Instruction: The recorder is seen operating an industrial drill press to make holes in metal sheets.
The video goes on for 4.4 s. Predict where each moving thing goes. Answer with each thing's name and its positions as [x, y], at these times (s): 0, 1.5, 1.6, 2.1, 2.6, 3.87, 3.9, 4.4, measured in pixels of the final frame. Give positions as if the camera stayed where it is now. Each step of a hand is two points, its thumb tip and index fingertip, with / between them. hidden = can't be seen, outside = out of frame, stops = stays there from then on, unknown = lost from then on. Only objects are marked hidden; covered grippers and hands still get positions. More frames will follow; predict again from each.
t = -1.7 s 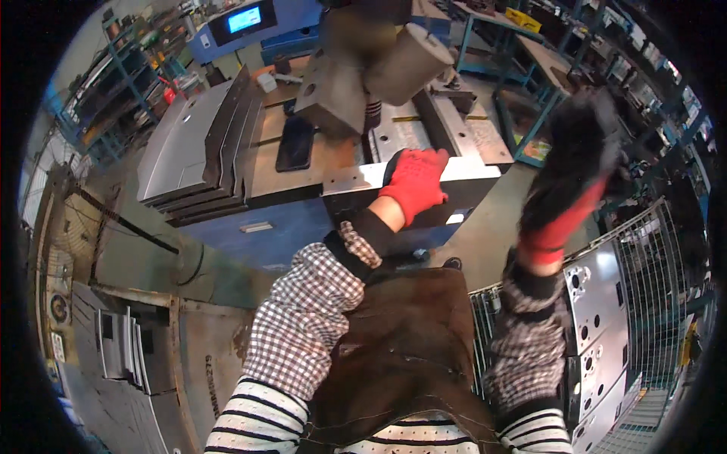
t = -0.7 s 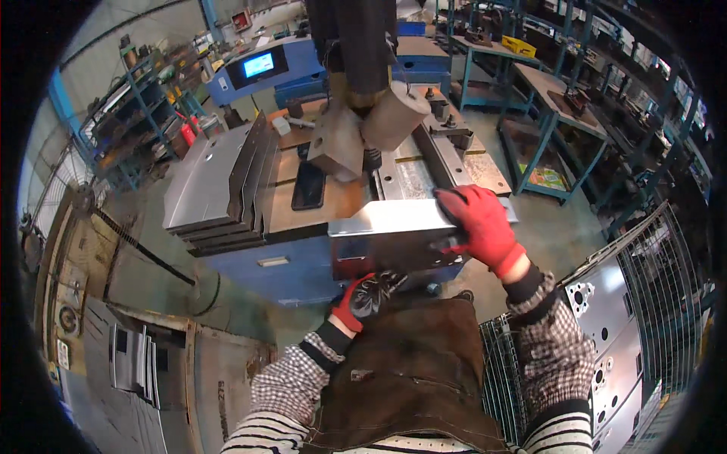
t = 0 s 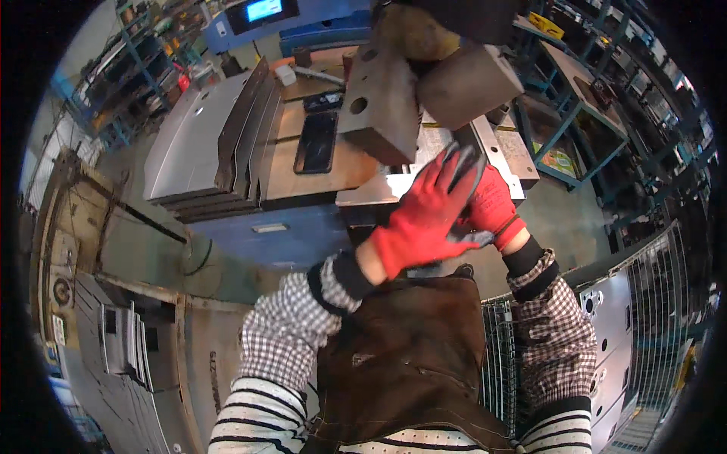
flanged sheet metal panel with holes: [423, 207] [433, 206] [431, 206] [436, 205] [437, 205] [445, 201] stops
swing-arm drill head with handle: [423, 36] [457, 32] [453, 33] [454, 39] [452, 43] [415, 72] stops
left hand: [473, 237]/[475, 162] [467, 213]/[470, 168] [466, 213]/[469, 167] [472, 211]/[475, 169] [468, 212]/[475, 168] [475, 202]/[476, 165] stops
right hand: [453, 219]/[445, 173] [581, 61]/[583, 19] [584, 58]/[585, 15] [583, 52]/[582, 9] [572, 37]/outside [503, 19]/outside [504, 17]/outside [505, 25]/outside

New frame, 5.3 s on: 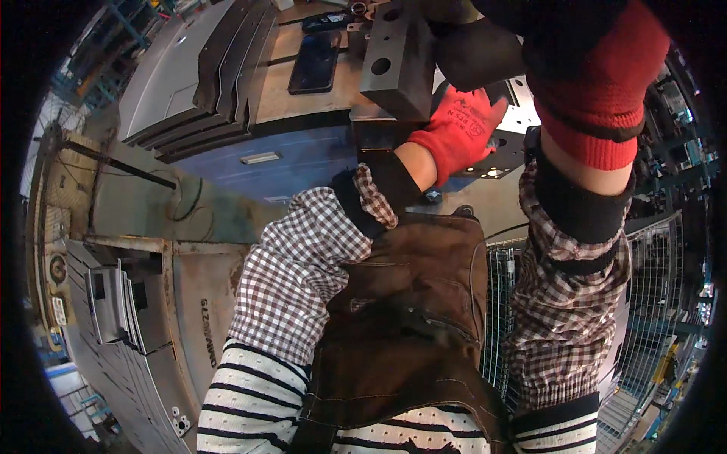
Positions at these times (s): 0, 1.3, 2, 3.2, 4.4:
swing-arm drill head with handle: [452, 14] [454, 23] [420, 16] stops
left hand: [487, 139]/[491, 107] [485, 152]/[483, 111] [480, 149]/[476, 112] [489, 149]/[489, 105] [483, 149]/[487, 102]

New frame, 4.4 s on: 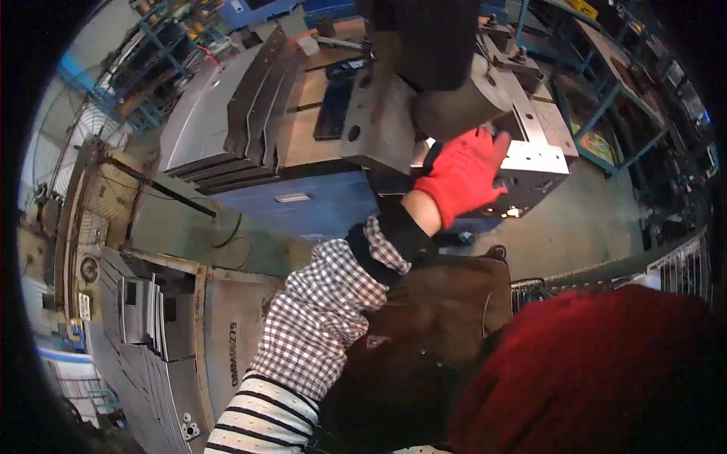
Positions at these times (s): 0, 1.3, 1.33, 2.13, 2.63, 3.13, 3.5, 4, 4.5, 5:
swing-arm drill head with handle: [413, 57] [439, 49] [440, 48] outside [569, 3] [577, 38] [575, 62] [576, 60] [576, 59] [579, 54]
right hand: [568, 343]/[575, 318] [553, 44]/[562, 11] [557, 43]/[566, 10] unknown

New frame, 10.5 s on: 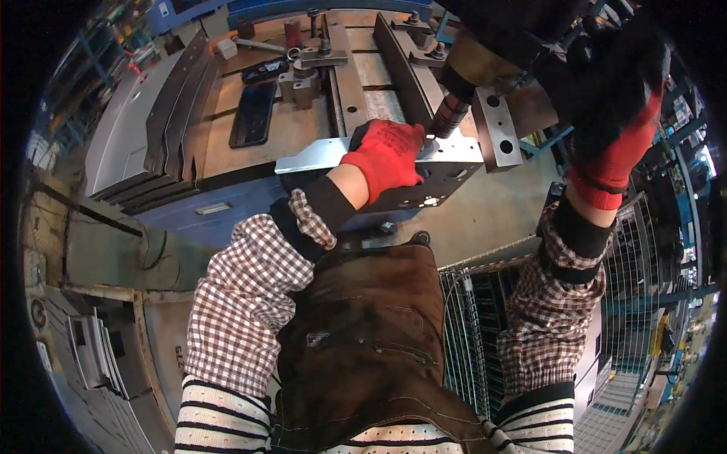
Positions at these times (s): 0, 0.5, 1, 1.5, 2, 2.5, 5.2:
flanged sheet metal panel with holes: [379, 174] [380, 174] [380, 174] [379, 169] [370, 191] [382, 99] [374, 104]
swing-arm drill head with handle: [480, 57] [487, 56] [509, 11] outside outside outside [499, 14]
left hand: [418, 179]/[414, 136] [419, 180]/[415, 137] [415, 182]/[428, 128] [400, 177]/[403, 121] [267, 238]/[265, 214] [271, 129]/[277, 104] [435, 153]/[427, 84]
right hand: [606, 61]/[625, 36] [582, 44]/[620, 22] unknown

